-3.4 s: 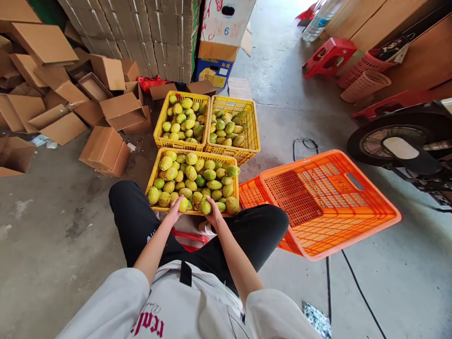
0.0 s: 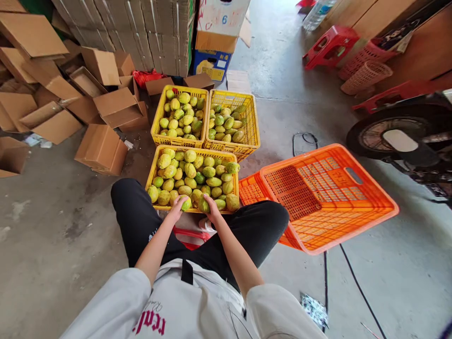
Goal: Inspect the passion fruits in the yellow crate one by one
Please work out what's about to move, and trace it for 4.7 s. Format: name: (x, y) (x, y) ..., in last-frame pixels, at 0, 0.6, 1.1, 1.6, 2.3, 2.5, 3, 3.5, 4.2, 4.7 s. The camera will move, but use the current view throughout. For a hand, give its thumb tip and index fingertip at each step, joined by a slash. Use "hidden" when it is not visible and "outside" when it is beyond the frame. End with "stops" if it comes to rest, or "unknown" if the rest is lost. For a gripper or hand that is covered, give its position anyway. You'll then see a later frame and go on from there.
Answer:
left hand: (188, 196)/(185, 196) (185, 192)/(185, 196) (188, 195)/(186, 198) (180, 191)/(184, 195) (181, 194)/(184, 195) (180, 193)/(184, 195) (183, 194)/(180, 196) (177, 194)/(182, 194) (181, 194)/(183, 197) (182, 192)/(181, 197)

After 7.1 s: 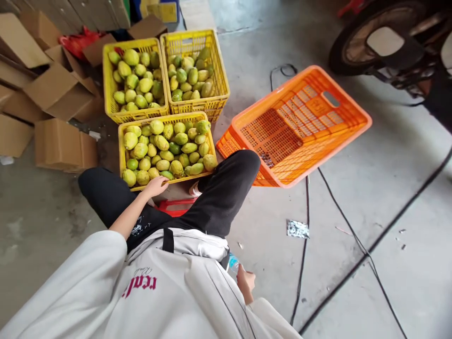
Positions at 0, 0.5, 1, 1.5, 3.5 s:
clear water bottle with blue label: hidden (278, 199) (247, 203) (202, 199) (185, 204)
white bottle cap: hidden (308, 223) (276, 209) (219, 184) hidden
left hand: (167, 183)/(169, 181) (173, 180)/(176, 174) (236, 222)/(223, 185) (205, 215)/(197, 200) (202, 221)/(191, 187)

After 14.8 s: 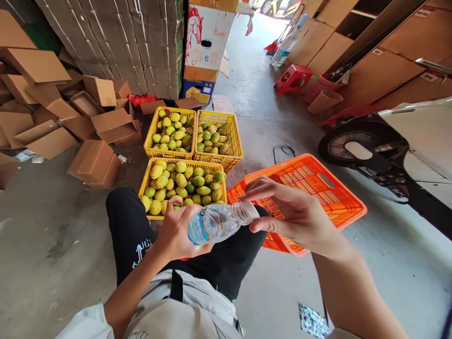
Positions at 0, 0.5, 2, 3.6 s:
clear water bottle with blue label: (218, 223) (212, 221) (212, 231) (284, 295)
white bottle cap: (252, 210) (239, 211) (240, 225) (312, 320)
left hand: (210, 237)/(204, 214) (201, 230)/(198, 213) (200, 241)/(201, 224) (171, 212)/(170, 205)
right hand: (247, 228)/(242, 202) (231, 219)/(239, 213) (230, 229)/(241, 232) (300, 310)/(308, 317)

